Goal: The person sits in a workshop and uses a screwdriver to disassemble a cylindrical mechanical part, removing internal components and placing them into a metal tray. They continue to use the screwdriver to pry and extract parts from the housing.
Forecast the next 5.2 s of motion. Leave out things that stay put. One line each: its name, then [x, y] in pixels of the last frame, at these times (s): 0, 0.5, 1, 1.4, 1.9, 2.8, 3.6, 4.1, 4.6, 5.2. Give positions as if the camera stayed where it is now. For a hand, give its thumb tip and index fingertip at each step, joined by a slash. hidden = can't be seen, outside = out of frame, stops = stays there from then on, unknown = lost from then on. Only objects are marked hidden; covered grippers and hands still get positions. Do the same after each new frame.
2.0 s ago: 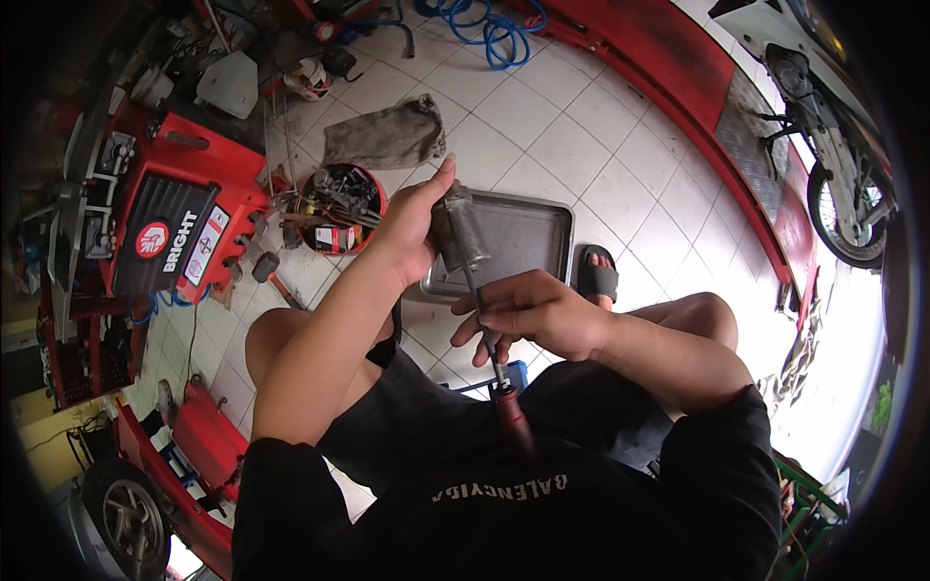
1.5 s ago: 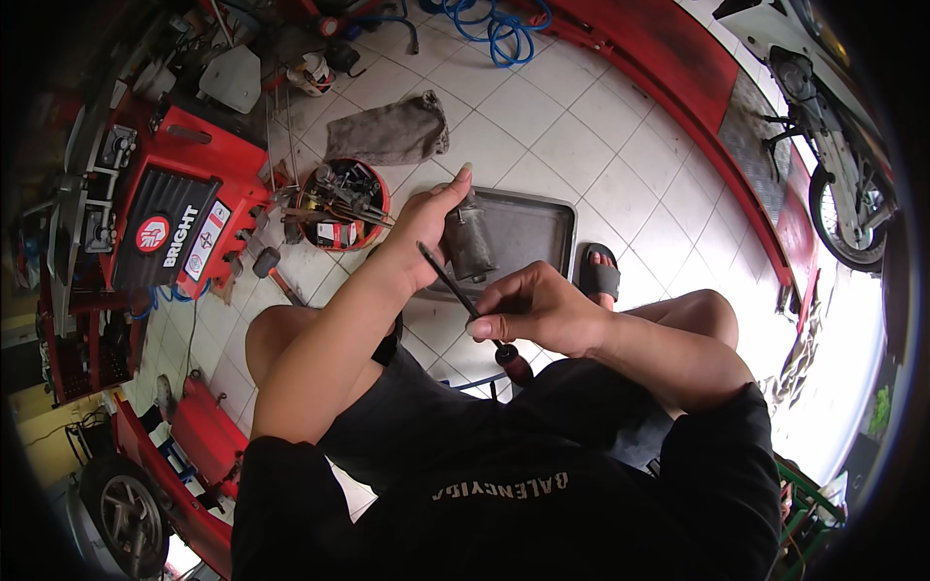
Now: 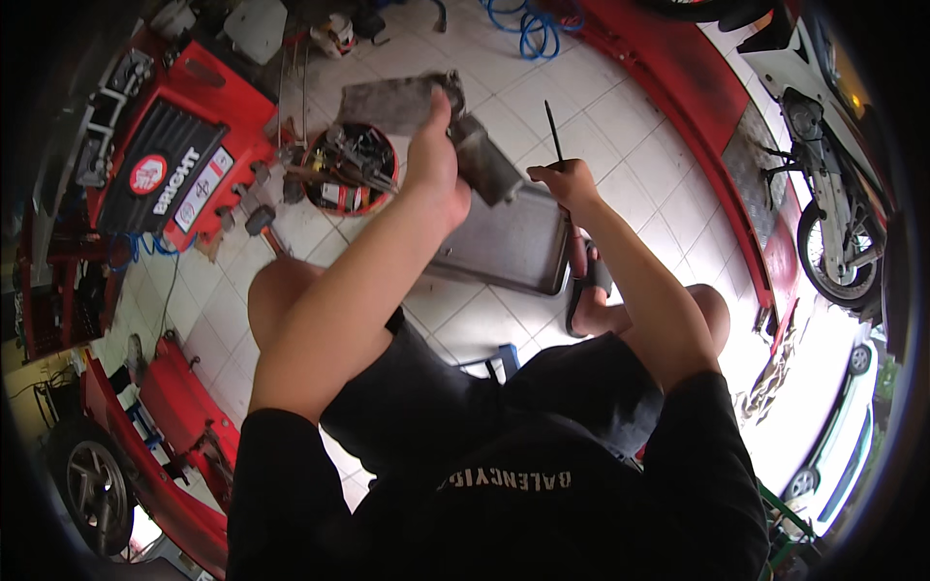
red-handled screwdriver: [562, 171] [472, 294] [555, 176] [542, 168] [569, 224] [613, 196] [528, 221] [518, 228] [521, 222] [546, 190]
cylindrical metal motor housing: [487, 167] [472, 138] [478, 135] [500, 159] [538, 157] [432, 121] [415, 120] [426, 128] [437, 135] [446, 131]
metal motor end cap: [462, 132] [439, 98] [439, 93] [469, 107] [518, 115] [403, 93] [388, 91] [406, 95] [426, 102] [433, 103]
left hand: [432, 90]/[463, 107] [395, 66]/[429, 74] [409, 60]/[452, 72] [449, 88]/[487, 104] [487, 73]/[533, 87] [383, 71]/[413, 83] [363, 64]/[396, 76] [386, 64]/[401, 80] [414, 63]/[421, 76] [414, 66]/[420, 78]
right hand: [530, 174]/[540, 184] [448, 259]/[456, 270] [528, 136]/[513, 161] [495, 196]/[523, 180] [572, 142]/[542, 163] [593, 150]/[567, 169] [522, 214]/[508, 236] [531, 236]/[504, 255] [537, 230]/[513, 249] [558, 205]/[556, 205]

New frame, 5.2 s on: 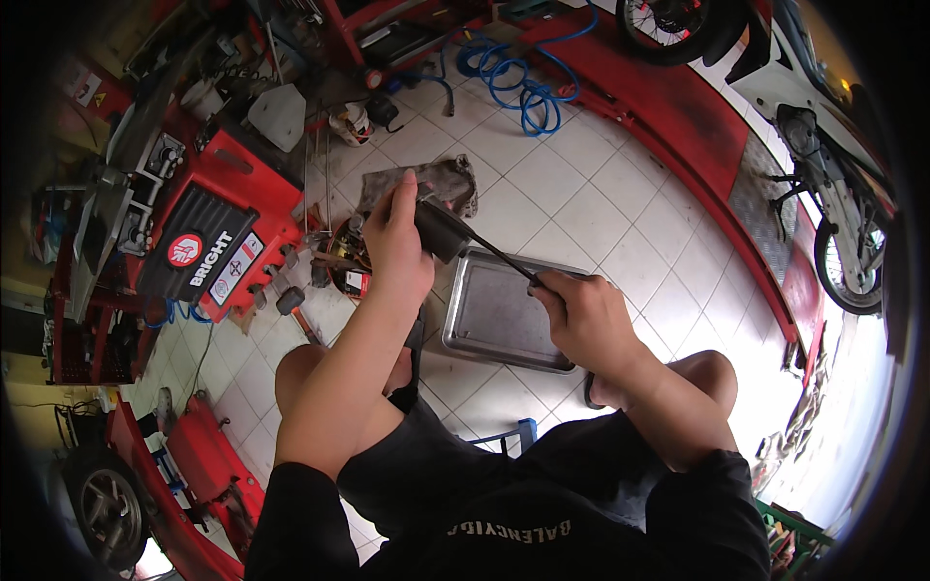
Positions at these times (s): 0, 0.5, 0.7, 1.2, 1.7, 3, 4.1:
red-handled screwdriver: [533, 279] [510, 316] [504, 343] [507, 366] [513, 370] [516, 377] [529, 374]
cylindrical metal motor housing: [440, 231] [443, 238] [457, 255] [481, 263] [485, 270] stops
metal motor end cap: [427, 206] [432, 206] [455, 218] [484, 224] [487, 231] stops
left hand: [406, 174]/[415, 181] [423, 177]/[431, 185] [450, 191]/[456, 199] [483, 199]/[489, 207] [485, 204]/[489, 215] [496, 215]/[498, 225] [492, 207]/[491, 222]
right hand: [544, 292]/[544, 292] [516, 324]/[498, 334] [505, 362]/[505, 356] [499, 356]/[488, 357] [502, 347]/[496, 359] [499, 351]/[494, 355] [513, 355]/[504, 344]

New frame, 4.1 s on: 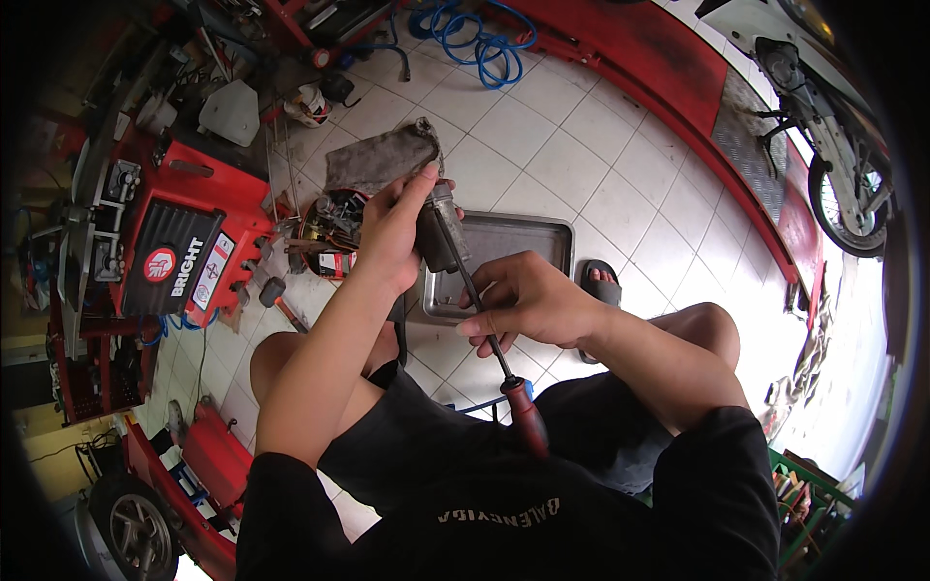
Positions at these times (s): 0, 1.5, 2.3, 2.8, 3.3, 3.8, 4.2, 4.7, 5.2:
red-handled screwdriver: [493, 341] [487, 327] [480, 341] [490, 339] [484, 349] [485, 351] [480, 357] [492, 348] [494, 320]
cylindrical metal motor housing: [440, 237] [437, 234] [439, 234] [439, 234] [441, 237] [441, 237] [439, 235] [433, 232] [375, 203]
metal motor end cap: [437, 196] [431, 190] [434, 191] [433, 193] [435, 194] [435, 195] [434, 193] [423, 194] [351, 176]
left hand: [431, 166]/[437, 182] [420, 166]/[428, 178] [427, 167]/[432, 178] [421, 168]/[428, 177] [424, 171]/[431, 183] [425, 171]/[431, 183] [422, 169]/[429, 184] [411, 162]/[418, 179] [334, 151]/[354, 162]
right hand: [471, 323]/[463, 311] [468, 306]/[459, 300] [457, 314]/[452, 314] [453, 324]/[464, 314] [467, 325]/[455, 314] [465, 326]/[453, 316] [464, 316]/[450, 319] [478, 316]/[458, 311] [481, 296]/[468, 287]

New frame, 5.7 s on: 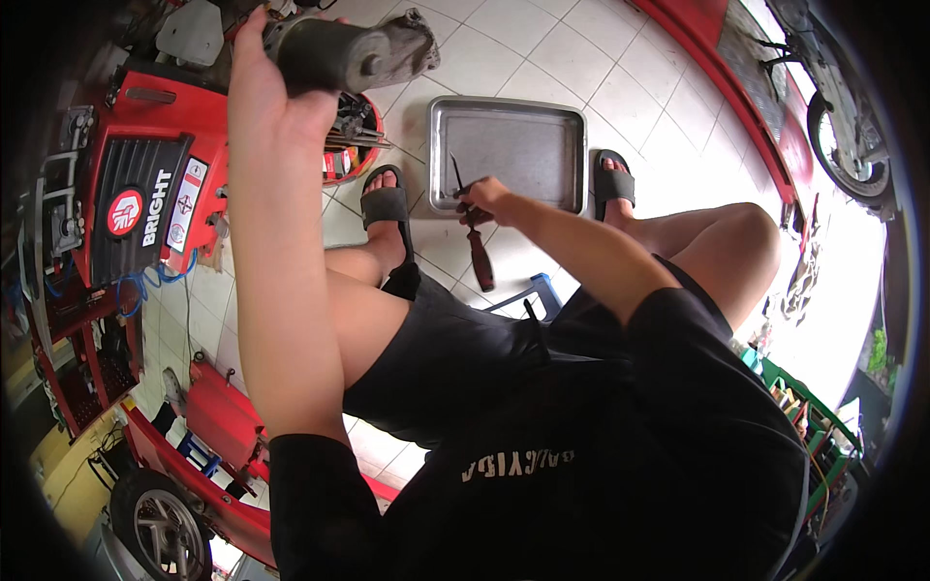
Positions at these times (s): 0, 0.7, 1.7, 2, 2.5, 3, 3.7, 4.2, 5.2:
red-handled screwdriver: [471, 222] [520, 197] [523, 219] [509, 225] [513, 214] [542, 76] [590, 92] [584, 87] [576, 88]
cylindrical metal motor housing: [334, 57] [340, 56] [373, 48] [373, 50] [381, 49] [464, 67] [529, 84] [518, 79] [510, 91]
metal motor end cap: [282, 42] [287, 40] [322, 29] [322, 31] [329, 28] [447, 16] [495, 26] [483, 31] [465, 54]
left hand: [253, 23]/[287, 17] [260, 16]/[295, 10] outside/[324, 1] outside outside/[336, 3] outside [515, 24]/[508, 8] [483, 14]/[489, 13] [480, 20]/[488, 34]
right hand: [464, 198]/[458, 203] [507, 193]/[505, 201] [515, 218]/[512, 224] [500, 227]/[509, 236] [501, 212]/[507, 221] [517, 93]/[494, 96] [539, 122]/[525, 106] [537, 109]/[522, 108] [540, 131]/[530, 118]

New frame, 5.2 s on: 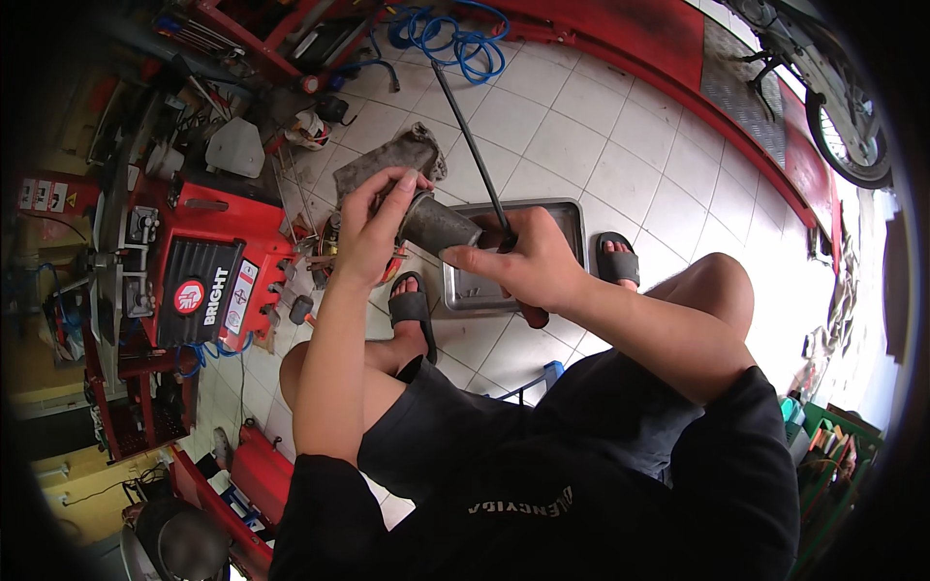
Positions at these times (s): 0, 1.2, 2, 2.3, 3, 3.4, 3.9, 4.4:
red-handled screwdriver: [498, 212] [544, 202] [529, 198] [555, 172] [536, 200] [528, 249] [502, 236] [522, 220]
cylindrical metal motor housing: [442, 229] [478, 232] [479, 255] [509, 239] [500, 209] [518, 261] [503, 249] [505, 249]
metal motor end cap: [404, 206] [395, 223] hidden hidden hidden hidden hidden hidden
motor armature with shaft: hidden [435, 209] [429, 247] [397, 224] [451, 244] [459, 258] [475, 247] [478, 251]
left hand: [408, 177]/[423, 183] [368, 177]/[405, 188] [406, 234]/[419, 250] [332, 218]/[356, 229] [436, 234]/[425, 246] [455, 249]/[442, 253] [472, 241]/[460, 250] [481, 248]/[467, 254]
right hand: [461, 261]/[470, 245] [497, 258]/[491, 234] [509, 286]/[507, 244] [533, 264]/[533, 227] [508, 222]/[528, 229] [517, 272]/[536, 267] [502, 259]/[516, 252] [512, 242]/[538, 237]

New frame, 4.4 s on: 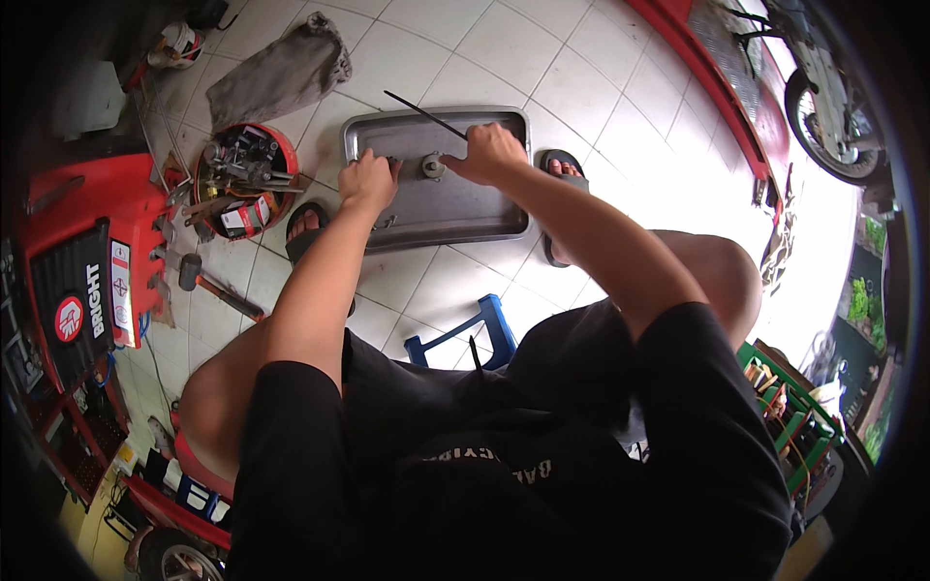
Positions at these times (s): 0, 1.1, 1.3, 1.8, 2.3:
red-handled screwdriver: [458, 134] [506, 219] [505, 226] [467, 224] [461, 231]
metal motor end cap: hidden hidden [211, 190] [153, 227] [136, 258]
motor armature with shaft: [394, 168] [411, 188] stops
left hand: [399, 166]/[381, 174] [392, 207]/[364, 214] [130, 127]/[171, 167] [52, 210]/[93, 234] [39, 245]/[79, 254]
right hand: [445, 164]/[477, 155] [536, 232]/[532, 224] [517, 247]/[514, 231] [469, 236]/[469, 225] [462, 244]/[462, 232]

